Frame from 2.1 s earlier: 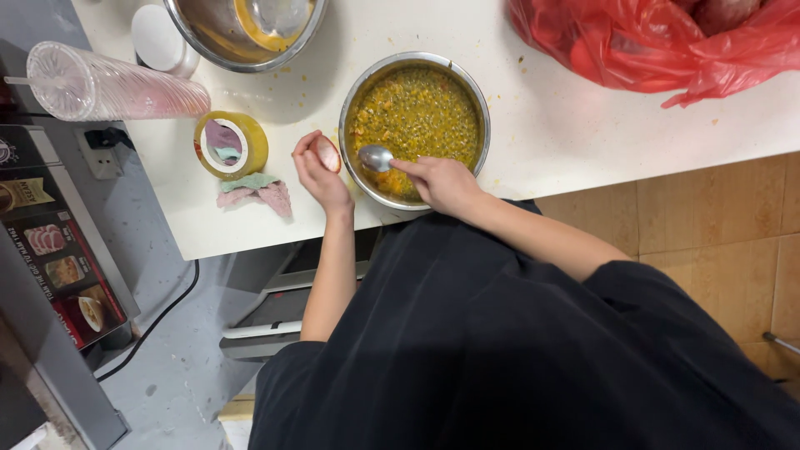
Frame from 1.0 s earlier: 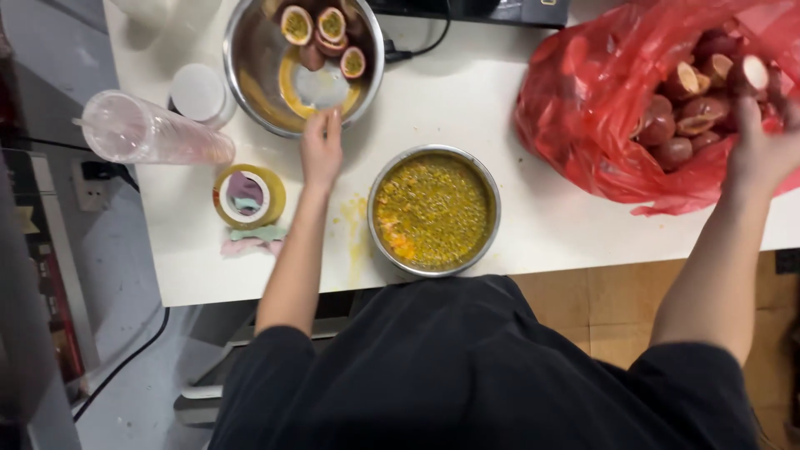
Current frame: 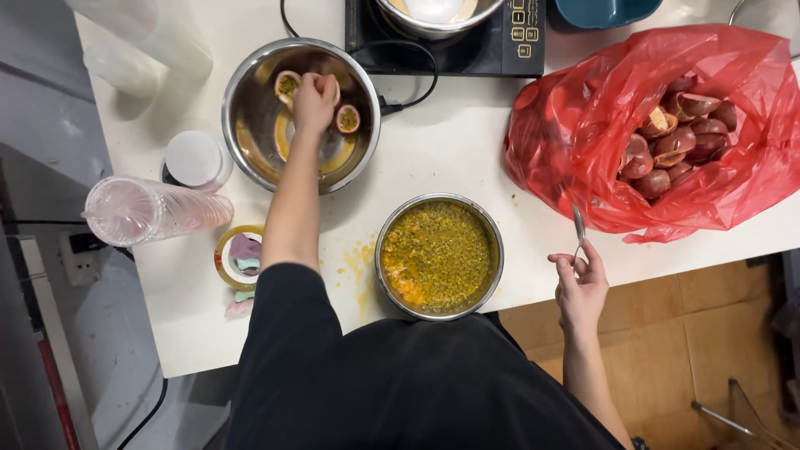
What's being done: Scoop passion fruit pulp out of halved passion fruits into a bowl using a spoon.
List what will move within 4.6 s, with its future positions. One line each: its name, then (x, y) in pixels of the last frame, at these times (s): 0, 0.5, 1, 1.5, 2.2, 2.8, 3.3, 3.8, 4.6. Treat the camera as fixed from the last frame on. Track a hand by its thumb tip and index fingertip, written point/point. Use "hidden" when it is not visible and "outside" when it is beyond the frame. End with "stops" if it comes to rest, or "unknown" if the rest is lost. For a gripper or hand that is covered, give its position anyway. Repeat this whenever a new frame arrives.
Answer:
metal spoon: (579, 230) (489, 251) (468, 305) (461, 312) (462, 308) (455, 296) (449, 307) (451, 304) (475, 290)
passion fruit half: (329, 90) (413, 236) (447, 296) (449, 286) (445, 283) (444, 289) (441, 289) (439, 285) (465, 280)
left hand: (334, 81)/(323, 83) (387, 208)/(420, 207) (431, 255)/(444, 261) (444, 264)/(458, 264) (440, 261)/(452, 259) (442, 271)/(452, 269) (432, 260)/(446, 271) (429, 257)/(444, 267) (445, 252)/(462, 259)
right hand: (561, 259)/(579, 239) (501, 288)/(502, 256) (495, 329)/(482, 308) (484, 333)/(467, 315) (485, 326)/(470, 308) (478, 315)/(462, 299) (472, 324)/(454, 309) (478, 324)/(457, 309) (499, 304)/(481, 290)

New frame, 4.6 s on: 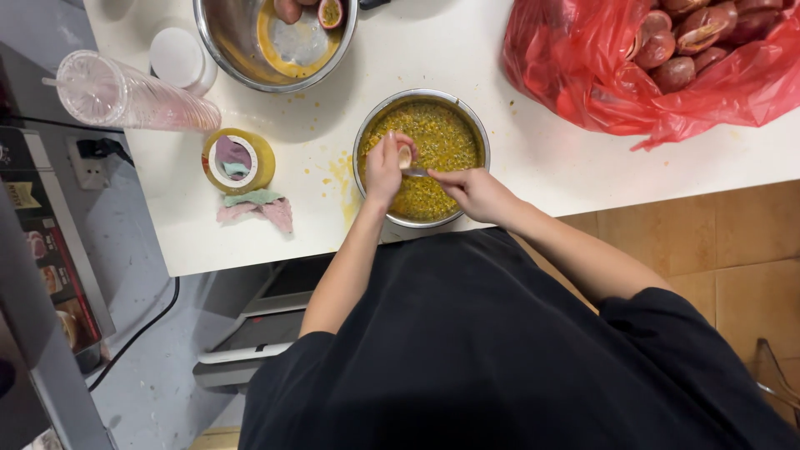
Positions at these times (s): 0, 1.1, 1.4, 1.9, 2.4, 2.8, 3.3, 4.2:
metal spoon: (420, 172) (416, 188) (384, 196) (384, 202) (406, 178) (389, 162) (454, 114) (581, 20)
passion fruit half: (404, 155) (365, 176) (357, 188) (358, 187) (347, 185) (403, 190) outside hidden
left hand: (392, 134)/(413, 146) (366, 177)/(367, 157) (358, 184)/(354, 163) (357, 182)/(352, 163) (341, 182)/(339, 160) (383, 172)/(391, 160) (375, 156)/(368, 147) outside
right hand: (445, 189)/(427, 173) (441, 203)/(426, 187) (413, 212)/(390, 198) (414, 217)/(391, 204) (430, 194)/(413, 180) (400, 213)/(415, 140) (687, 26)/outside (556, 66)/(587, 24)

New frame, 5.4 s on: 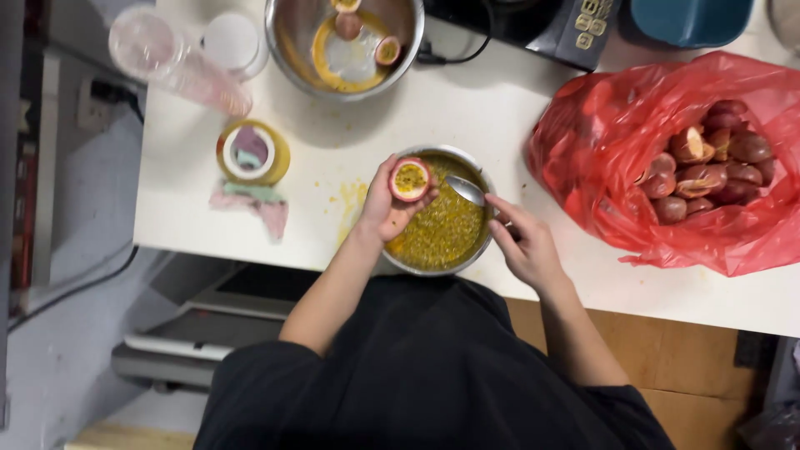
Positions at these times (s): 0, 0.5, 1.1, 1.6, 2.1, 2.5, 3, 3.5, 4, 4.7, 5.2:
metal spoon: (472, 194) (477, 226) (481, 244) (460, 235) (450, 233) (454, 221) (464, 225) (450, 233) (449, 237) (443, 242) (441, 257)
passion fruit half: (410, 179) (426, 222) (417, 207) (431, 212) (438, 198) (436, 198) (438, 206) (433, 206) (426, 203) (426, 207) (399, 214)
left hand: (390, 158)/(417, 165) (401, 198)/(431, 204) (406, 194)/(424, 196) (419, 194)/(441, 198) (437, 191)/(447, 192) (440, 195)/(449, 196) (447, 205)/(454, 202) (437, 204)/(446, 200) (434, 204)/(442, 198) (432, 203)/(442, 204) (404, 205)/(413, 203)
right hand: (491, 225)/(488, 198) (494, 261)/(491, 239) (498, 274)/(491, 253) (486, 259)/(479, 237) (475, 255)/(461, 235) (477, 240)/(464, 221) (477, 249)/(467, 233) (470, 258)/(456, 246) (470, 258)/(456, 250) (459, 262)/(450, 246) (459, 274)/(450, 258)

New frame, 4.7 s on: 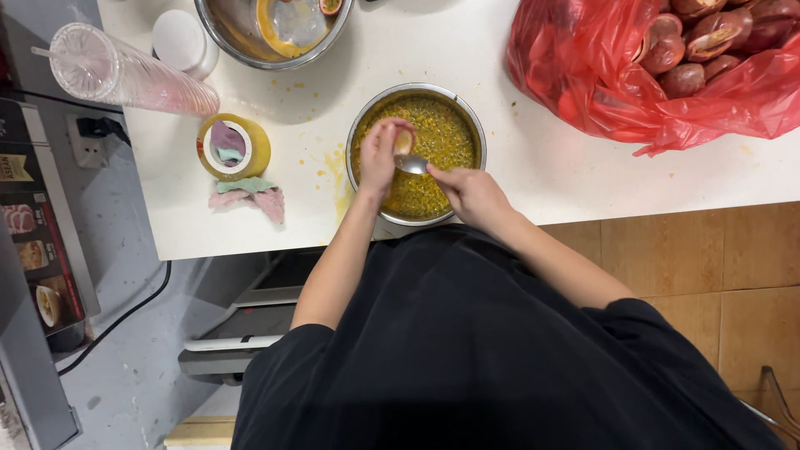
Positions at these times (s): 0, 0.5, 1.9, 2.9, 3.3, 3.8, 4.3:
metal spoon: (418, 165) (423, 184) (386, 186) (389, 184) (373, 180) (374, 182) (376, 173)
passion fruit half: (401, 140) (376, 155) (345, 170) (345, 170) (345, 170) (344, 168) (337, 163)
left hand: (399, 129)/(411, 128) (372, 140)/(381, 136) (343, 160)/(344, 149) (342, 161)/(345, 150) (341, 160)/(344, 149) (342, 159)/(344, 147) (326, 159)/(331, 144)
right hand: (439, 182)/(426, 167) (446, 196)/(433, 183) (414, 205)/(393, 185) (416, 206)/(395, 186) (405, 204)/(383, 186) (404, 205)/(383, 187) (406, 194)/(389, 175)

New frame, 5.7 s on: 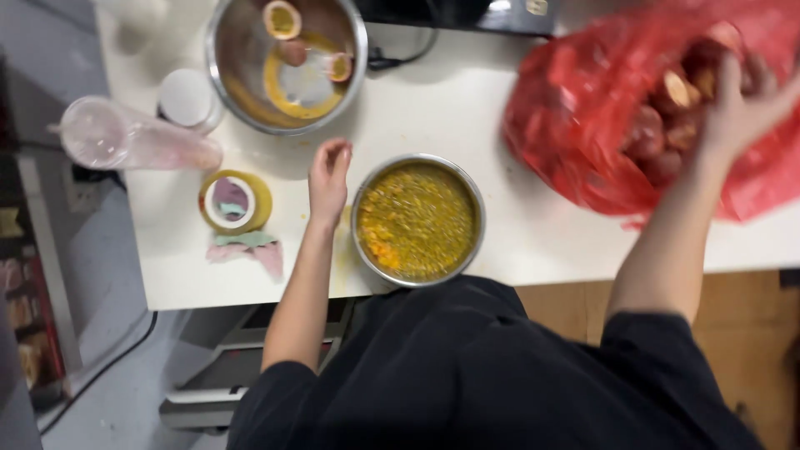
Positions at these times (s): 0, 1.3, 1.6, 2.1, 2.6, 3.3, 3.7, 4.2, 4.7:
metal spoon: hidden (449, 164) (418, 211) (399, 250) (405, 235) (415, 241) (414, 246) (416, 231) (422, 238)
passion fruit half: (721, 44) (695, 40) (695, 40) (695, 40) (695, 40) hidden hidden hidden hidden
passion fruit half: (282, 20) (352, 147) (379, 215) (387, 246) (387, 239) (397, 237) (399, 229) (391, 234) (391, 247)
left hand: (344, 152)/(345, 144) (341, 136)/(363, 132) (367, 193)/(390, 187) (384, 213)/(398, 209) (387, 211)/(397, 205) (396, 213)/(406, 207) (399, 207)/(410, 201) (395, 210)/(404, 204) (397, 228)/(400, 218)
right hand: (727, 76)/outside (452, 200)/(462, 164) (448, 236)/(435, 212) (432, 264)/(412, 249) (436, 253)/(417, 234) (440, 255)/(422, 245) (441, 268)/(420, 249) (438, 256)/(423, 240) (444, 259)/(429, 245)

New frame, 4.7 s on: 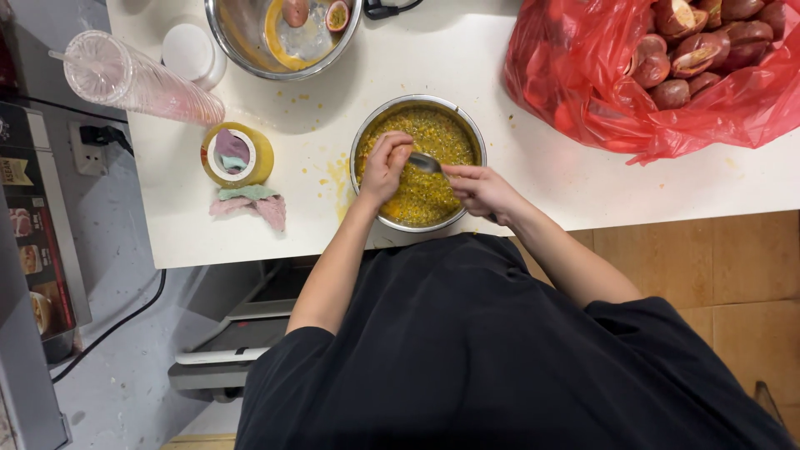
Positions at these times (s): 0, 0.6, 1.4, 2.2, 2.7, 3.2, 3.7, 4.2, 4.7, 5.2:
metal spoon: (431, 165) (422, 156) (375, 187) (371, 185) (372, 185) (384, 181) (411, 165) (483, 148) outside outside
passion fruit half: (401, 154) (394, 141) (351, 179) (347, 180) (347, 180) (345, 171) (359, 175) (474, 192) outside hidden
left hand: (406, 150)/(409, 141) (395, 134)/(405, 129) (346, 170)/(348, 158) (345, 172)/(343, 160) (345, 173)/(342, 161) (330, 167)/(336, 151) (352, 166)/(359, 154) (457, 169)/(480, 165) (368, 79)/(382, 64) outside
right hand: (454, 185)/(438, 174) (448, 178)/(432, 159) (401, 209)/(381, 191) (396, 206)/(379, 188) (397, 209)/(380, 190) (405, 204)/(390, 183) (420, 200)/(424, 163) (468, 211)/(501, 146) outside (536, 38)/outside

